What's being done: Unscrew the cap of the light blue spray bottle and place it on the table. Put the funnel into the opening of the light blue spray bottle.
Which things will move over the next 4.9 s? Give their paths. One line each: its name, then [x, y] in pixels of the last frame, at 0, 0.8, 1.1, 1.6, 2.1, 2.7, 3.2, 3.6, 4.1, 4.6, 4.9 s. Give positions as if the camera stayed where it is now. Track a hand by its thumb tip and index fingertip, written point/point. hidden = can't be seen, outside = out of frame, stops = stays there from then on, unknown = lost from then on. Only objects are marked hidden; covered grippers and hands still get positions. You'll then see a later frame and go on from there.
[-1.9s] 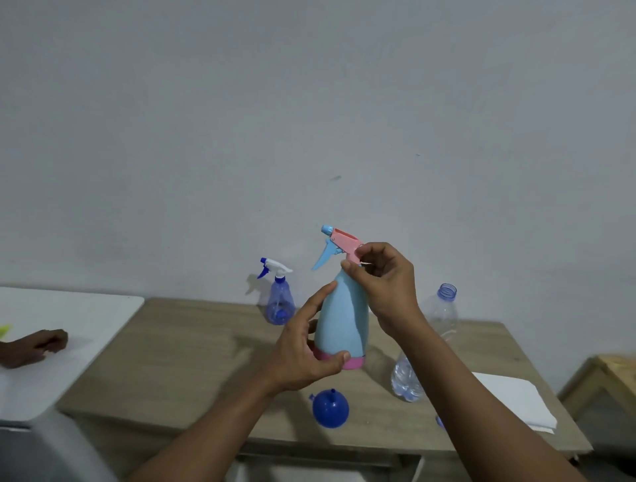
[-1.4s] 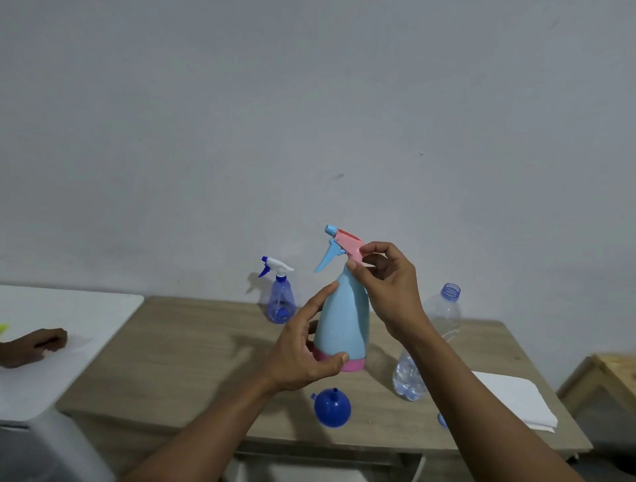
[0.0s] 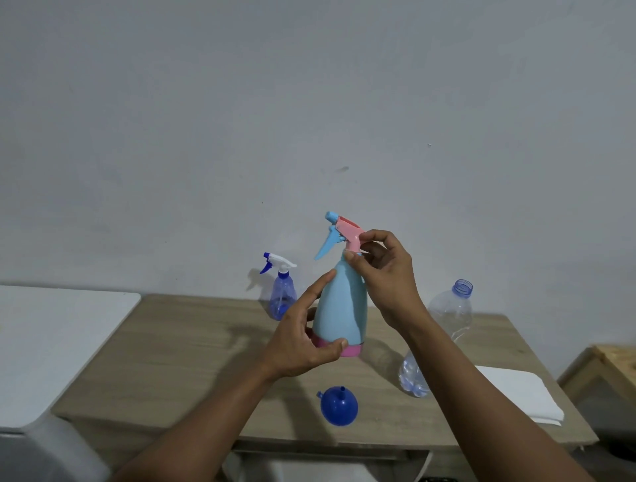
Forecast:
light blue spray bottle body: [342, 310] [338, 317] [318, 333] [300, 369] [298, 385] stops
pink and blue spray nozzle: [346, 231] [375, 202] [407, 202] [368, 348] [365, 363] stops
blue funnel: [339, 405] [339, 405] [339, 405] [339, 405] [339, 405] [336, 400] [341, 358] [323, 339] [300, 339] stops
left hand: [351, 340]/[332, 274] [346, 352]/[331, 285] [328, 362]/[309, 303] [312, 394]/[296, 344] [302, 405]/[286, 361] [304, 399]/[289, 358] [301, 395]/[287, 361] [299, 392]/[288, 363] [296, 392]/[289, 359] [294, 393]/[286, 366] [345, 423]/[336, 400]
right hand: [346, 253]/[357, 242] [372, 222]/[380, 210] [405, 219]/[415, 211] [373, 355]/[377, 357] [371, 370]/[374, 366] [330, 417]/[340, 381] [334, 354]/[350, 346] [310, 336]/[323, 310] [279, 356]/[298, 313] [330, 338]/[340, 321] [433, 365]/[433, 363]

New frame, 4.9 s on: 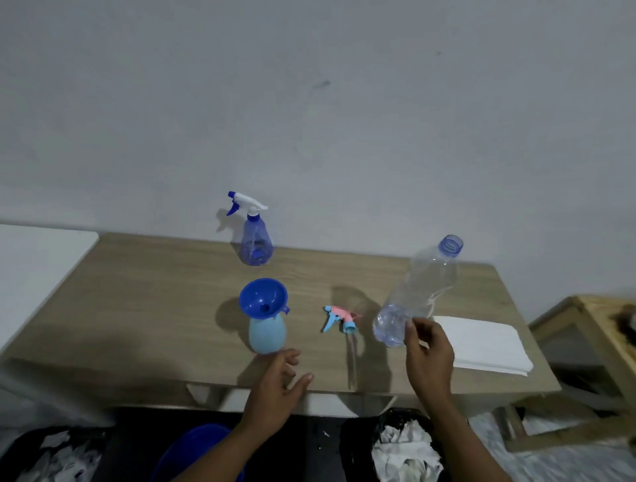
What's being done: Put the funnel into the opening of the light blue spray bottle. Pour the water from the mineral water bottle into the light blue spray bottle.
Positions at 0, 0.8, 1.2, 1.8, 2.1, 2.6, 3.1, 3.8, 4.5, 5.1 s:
clear plastic water bottle: [419, 291] [428, 292] [431, 297] [353, 328] [355, 347] [362, 345] [362, 340] [362, 341] [420, 292] [423, 291]
left hand: [311, 377]/[302, 355] [411, 311]/[410, 283] [400, 322]/[395, 291] [269, 321]/[241, 280] [269, 323]/[252, 284] [266, 324]/[256, 282] [268, 323]/[256, 282] [264, 323]/[251, 282] [269, 324]/[259, 285] [260, 332]/[243, 279]
right hand: [408, 325]/[409, 322] [425, 304]/[441, 263] [422, 299]/[429, 257] [320, 316]/[334, 274] [317, 330]/[330, 292] [310, 330]/[328, 290] [309, 332]/[328, 291] [318, 325]/[335, 290] [407, 284]/[452, 270] [383, 311]/[408, 304]

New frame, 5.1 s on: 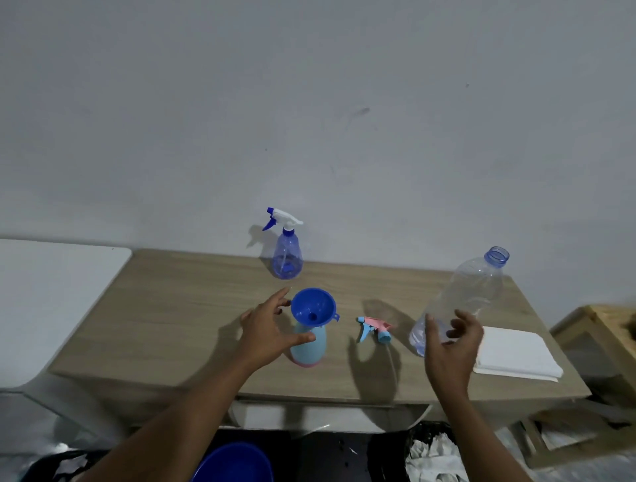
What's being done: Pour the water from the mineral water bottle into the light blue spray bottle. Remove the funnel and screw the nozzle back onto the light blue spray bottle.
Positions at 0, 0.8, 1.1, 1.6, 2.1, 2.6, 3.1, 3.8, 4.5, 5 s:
light blue spray bottle body: [308, 346] [308, 343] [309, 341] [310, 341] [309, 340] [308, 341] [311, 337] [319, 318] [326, 318] [328, 316]
pink and blue spray nozzle: [375, 326] [375, 326] [375, 326] [375, 326] [374, 324] [376, 312] [381, 242] [329, 254] [335, 251] [342, 251]
blue funnel: [313, 307] [316, 301] [368, 287] [338, 360] [345, 367] stops
left hand: [317, 337]/[291, 288] [305, 345]/[299, 319] [305, 346]/[297, 319] [309, 344]/[301, 315] [311, 344]/[303, 315] [311, 363]/[303, 320] [319, 358]/[308, 314] [327, 348]/[314, 297] [335, 348]/[324, 298] [342, 347]/[324, 293]
right hand: [429, 316]/[452, 309] [309, 320]/[320, 274] [355, 289]/[384, 263] [328, 380]/[340, 345] [378, 322]/[385, 314] [379, 318]/[385, 308] [374, 259]/[388, 242] [330, 276]/[342, 254] [339, 279]/[337, 269] [345, 281]/[342, 269]

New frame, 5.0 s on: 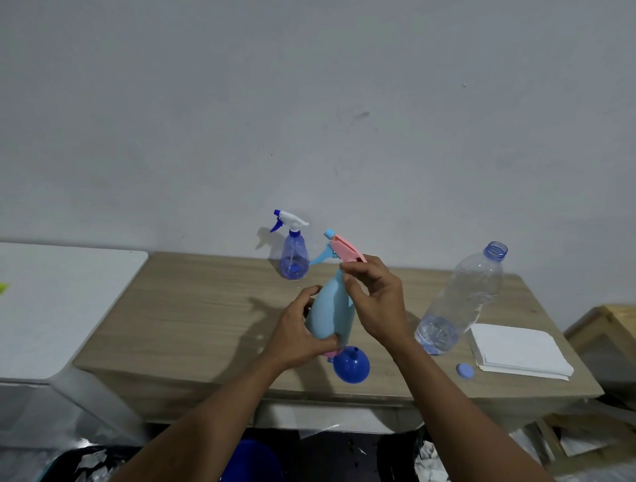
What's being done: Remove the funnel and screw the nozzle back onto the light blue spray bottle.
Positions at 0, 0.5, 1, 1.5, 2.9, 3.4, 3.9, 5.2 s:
light blue spray bottle body: [331, 312] [330, 309] [331, 304] [329, 303] [332, 300] [334, 299] [335, 296] [405, 396]
pink and blue spray nozzle: [343, 248] [340, 243] [341, 239] [339, 239] [336, 232] [340, 227] [338, 222] [376, 325]
left hand: [343, 340]/[326, 289] [345, 336]/[325, 283] [346, 333]/[327, 278] [342, 330]/[322, 277] [338, 319]/[323, 273] [340, 313]/[322, 266] [339, 307]/[320, 261] [290, 364]/[269, 333]
right hand: [345, 276]/[341, 264] [333, 270]/[339, 261] [342, 265]/[341, 255] [338, 268]/[338, 254] [340, 259]/[339, 247] [340, 253]/[342, 242] [343, 245]/[342, 230] [360, 319]/[366, 341]

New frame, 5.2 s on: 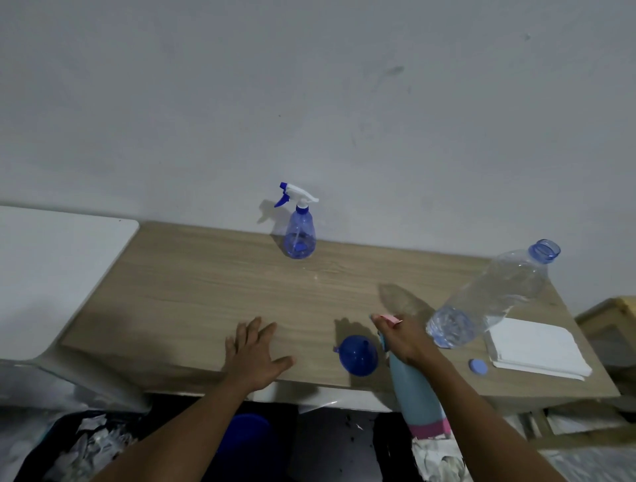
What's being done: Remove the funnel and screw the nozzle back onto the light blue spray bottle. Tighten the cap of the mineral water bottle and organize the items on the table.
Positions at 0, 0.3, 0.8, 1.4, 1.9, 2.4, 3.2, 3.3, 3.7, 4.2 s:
light blue spray bottle body: [414, 392] [407, 343] [337, 240] stops
pink and blue spray nozzle: [391, 320] [398, 276] [345, 209] [339, 206] stops
clear plastic water bottle: [492, 294] [492, 294] [492, 294] [492, 294] [492, 294] [492, 294] [505, 300] [504, 300] [504, 302] [510, 300]
small blue bottle cap: [478, 367] [478, 367] [478, 367] [478, 367] [478, 367] [485, 373] [551, 249] stops
left hand: [294, 354]/[272, 319] [299, 351]/[266, 307] [299, 351]/[266, 307] [298, 350]/[265, 307] [307, 339]/[285, 307] [520, 314]/[480, 258] [512, 301]/[504, 252] [507, 304]/[504, 254] [498, 302]/[513, 255] [514, 305]/[516, 255]
right hand: [374, 312]/[378, 336] [389, 271]/[396, 283] [347, 215]/[347, 214] [361, 244]/[371, 222] [470, 378]/[467, 369] [484, 373]/[478, 369] [557, 252]/[539, 236] [557, 253]/[538, 237] [552, 256]/[546, 244] [563, 251]/[543, 238]

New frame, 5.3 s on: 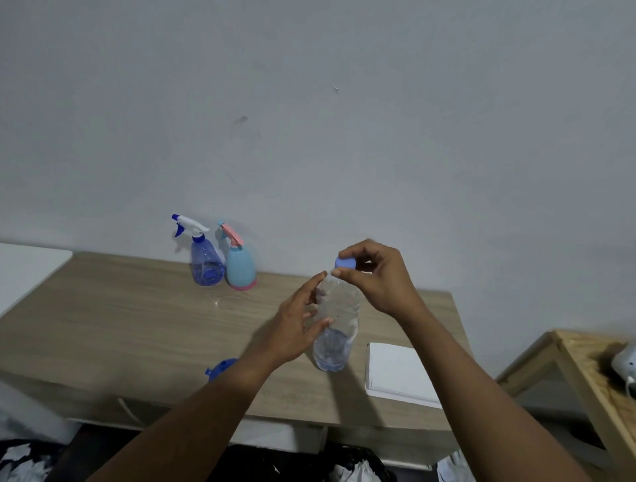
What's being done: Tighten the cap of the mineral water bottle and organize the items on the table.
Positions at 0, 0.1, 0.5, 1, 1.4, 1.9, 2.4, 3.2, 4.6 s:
blue funnel: [222, 370] [222, 370] [222, 370] [222, 370] [222, 370] [222, 370] [228, 372] [260, 289] [266, 273]
clear plastic water bottle: [337, 317] [338, 318] [339, 316] [339, 316] [339, 318] [340, 312] [336, 312] [308, 258] [299, 238]
small blue bottle cap: [345, 263] [347, 263] [346, 262] [346, 261] [347, 262] [351, 262] [356, 267] [326, 218] [305, 195]
left hand: [333, 315]/[324, 270] [336, 316]/[324, 269] [336, 315]/[322, 269] [338, 314]/[322, 270] [336, 314]/[326, 270] [318, 329]/[301, 278] [238, 381]/[228, 351] [262, 294]/[258, 278] [327, 351]/[325, 339]
right hand: [334, 271]/[340, 258] [330, 271]/[343, 261] [339, 266]/[343, 256] [342, 265]/[338, 241] [337, 267]/[341, 250] [348, 301]/[365, 279] [307, 350]/[343, 325] [287, 296]/[312, 277] [394, 362]/[411, 349]

